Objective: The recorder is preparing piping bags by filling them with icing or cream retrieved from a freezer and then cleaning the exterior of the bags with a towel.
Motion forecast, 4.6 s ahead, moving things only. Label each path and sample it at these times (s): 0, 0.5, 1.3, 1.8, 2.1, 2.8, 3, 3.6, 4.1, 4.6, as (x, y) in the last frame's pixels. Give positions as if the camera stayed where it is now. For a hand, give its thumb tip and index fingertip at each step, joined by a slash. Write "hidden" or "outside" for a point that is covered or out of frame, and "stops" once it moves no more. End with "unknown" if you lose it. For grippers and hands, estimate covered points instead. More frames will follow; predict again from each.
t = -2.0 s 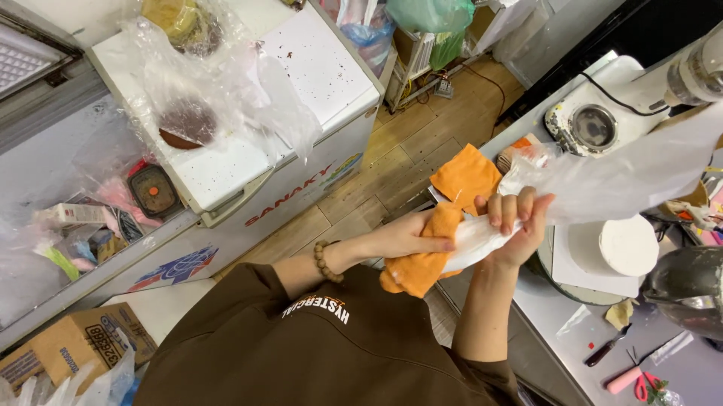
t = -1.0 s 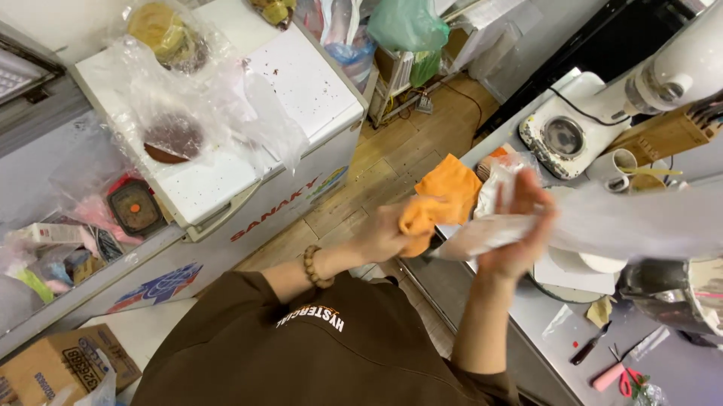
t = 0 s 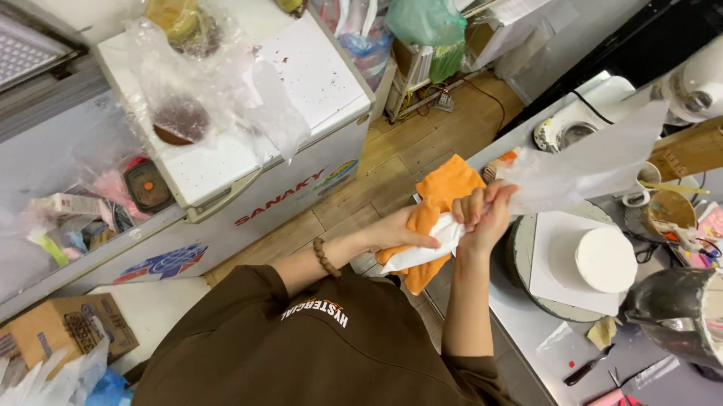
white cream-filled piping bag: (503, 197) (574, 246) (652, 369) (614, 363) (579, 356) outside outside (564, 267) (526, 255) (555, 293)
orange towel: (418, 248) (447, 245) (443, 180) (454, 184) (442, 173) stops
red-handled scissors: (624, 395) (624, 395) (624, 395) (624, 395) (624, 395) (624, 395) (624, 395) (624, 395) (586, 368) (620, 392)
left hand: (436, 245)/(443, 215) (463, 252)/(478, 227) (444, 158)/(453, 166) (465, 213)/(467, 180) (480, 258)/(484, 256) (459, 287)/(457, 287) (474, 304)/(471, 303) (552, 359)/(574, 337) (572, 336)/(583, 286) (608, 343)/(612, 299)
right hand: (521, 188)/(492, 199) (579, 236)/(537, 247) (700, 386)/(644, 373) (642, 367)/(589, 358) (606, 378)/(559, 355) outside outside (603, 367)/(605, 358) (588, 374)/(597, 371) (611, 394)/(633, 395)

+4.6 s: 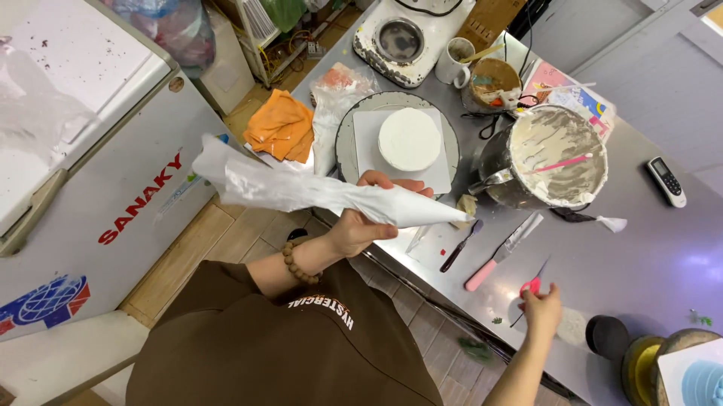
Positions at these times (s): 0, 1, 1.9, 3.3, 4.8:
white cream-filled piping bag: (333, 195) (348, 209) (277, 237) (271, 256) (443, 246)
red-handled scissors: (533, 284) (467, 273) (526, 291) stops
left hand: (397, 230)/(390, 185) (413, 250)/(411, 209) (368, 267)/(373, 240) (364, 276)/(372, 250) (377, 252)/(396, 226)
right hand: (523, 289)/(545, 284) (459, 288)/(459, 262) (491, 239)/(502, 233) (454, 172)/(455, 175) (411, 272)/(428, 251)

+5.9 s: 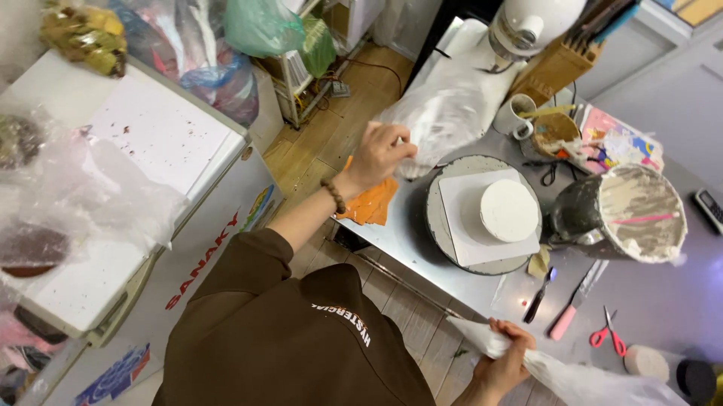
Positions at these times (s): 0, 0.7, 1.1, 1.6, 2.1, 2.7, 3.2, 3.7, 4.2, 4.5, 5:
white cream-filled piping bag: (542, 367) (546, 269) (595, 360) outside outside outside outside outside outside outside outside
crumpled cream-smeared piping bag: (435, 118) (472, 282) (503, 320) (515, 355) (527, 351) (507, 348) (521, 345) (513, 346) (522, 351) (537, 352) (541, 378)
left hand: (414, 151)/(410, 151) (424, 277)/(427, 280) (437, 318)/(437, 317) (466, 375)/(472, 325) (473, 344)/(478, 300) (464, 336)/(473, 304) (461, 335)/(463, 301) (462, 334)/(466, 301) (462, 346)/(463, 310) (467, 339)/(465, 308) (471, 353)/(474, 320)
right hand: (527, 338)/(508, 334) (513, 289)/(511, 272) (566, 334)/(562, 336) (605, 379)/(602, 374) outside outside/(581, 394) outside outside outside outside outside

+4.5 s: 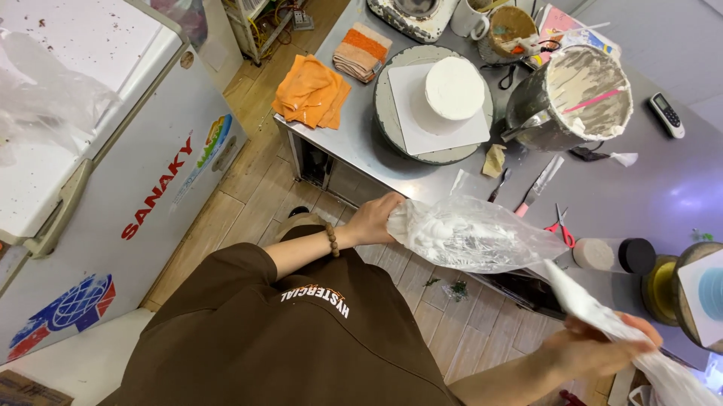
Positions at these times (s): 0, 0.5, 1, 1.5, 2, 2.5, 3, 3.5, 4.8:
white cream-filled piping bag: (621, 333) (595, 311) (608, 267) (614, 286) (584, 251) (567, 261) (526, 243) (429, 186) outside
crumpled cream-smeared piping bag: (469, 237) (470, 260) (477, 287) (478, 282) (456, 284) (456, 282) (459, 303) (401, 281) (122, 71)
left hand: (407, 237)/(404, 206) (410, 249)/(412, 216) (391, 282)/(433, 247) (395, 278)/(439, 241) (433, 240)/(453, 239) (452, 230)/(456, 236) (456, 268)/(479, 249) (400, 230)/(411, 236) (66, 105)/(83, 107)
right hand: (651, 351)/(627, 321) (598, 295)/(585, 277) (627, 291)/(619, 263) (615, 279)/(635, 261) (540, 246)/(537, 233) (498, 250)/(493, 246) (477, 229)/(475, 199) (396, 208)/(391, 222) outside

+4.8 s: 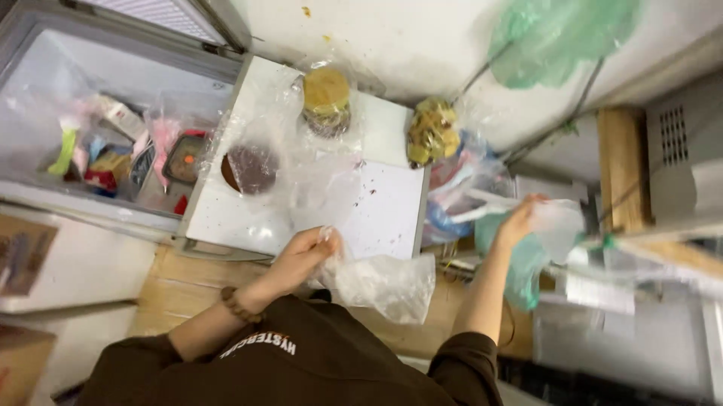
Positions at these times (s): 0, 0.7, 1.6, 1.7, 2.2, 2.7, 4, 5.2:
white cream-filled piping bag: (531, 214) (473, 175) stops
crumpled cream-smeared piping bag: (378, 282) (366, 193) (310, 180) (305, 170) (328, 181) (295, 173) (358, 175) (339, 181)
left hand: (333, 244)/(336, 256) (321, 166)/(330, 170) (289, 159)/(292, 118) (299, 164)/(306, 132) (284, 203)/(298, 174) (293, 171)/(295, 171) (247, 145)/(241, 140) (310, 218)/(336, 177)
right hand: (532, 200)/(543, 193) (398, 202)/(386, 161) (339, 182)/(352, 163) (304, 185)/(321, 149) (318, 184)/(323, 184) (275, 146)/(274, 132) (428, 166)/(396, 179) (350, 174)/(361, 137)

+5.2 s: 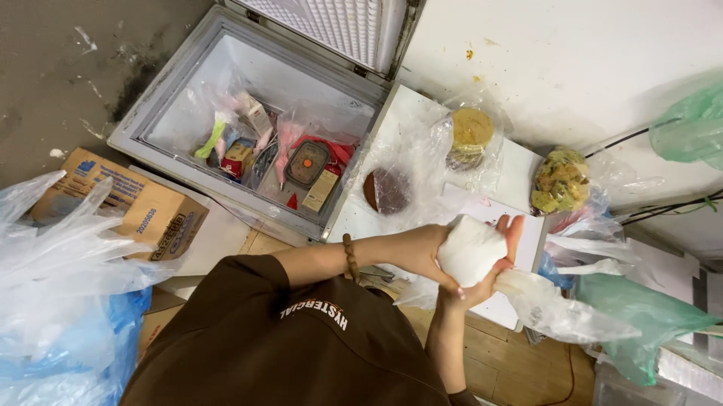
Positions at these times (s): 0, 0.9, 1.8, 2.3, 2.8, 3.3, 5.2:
crumpled cream-smeared piping bag: (491, 265) (477, 269) (467, 271) (462, 263) (475, 286) (494, 314) outside
orange towel: hidden hidden hidden hidden hidden outside (443, 373)
left hand: (458, 293)/(479, 253) (457, 302)/(466, 270) (439, 319)/(459, 275) (436, 305)/(445, 271) (433, 315)/(454, 281) (455, 333)/(465, 310) (440, 371)/(453, 360)
right hand: (515, 270)/(518, 226) (518, 285)/(538, 233) (498, 264)/(504, 221) (478, 261)/(484, 223) (476, 266)/(518, 244) (483, 300)/(510, 271) outside

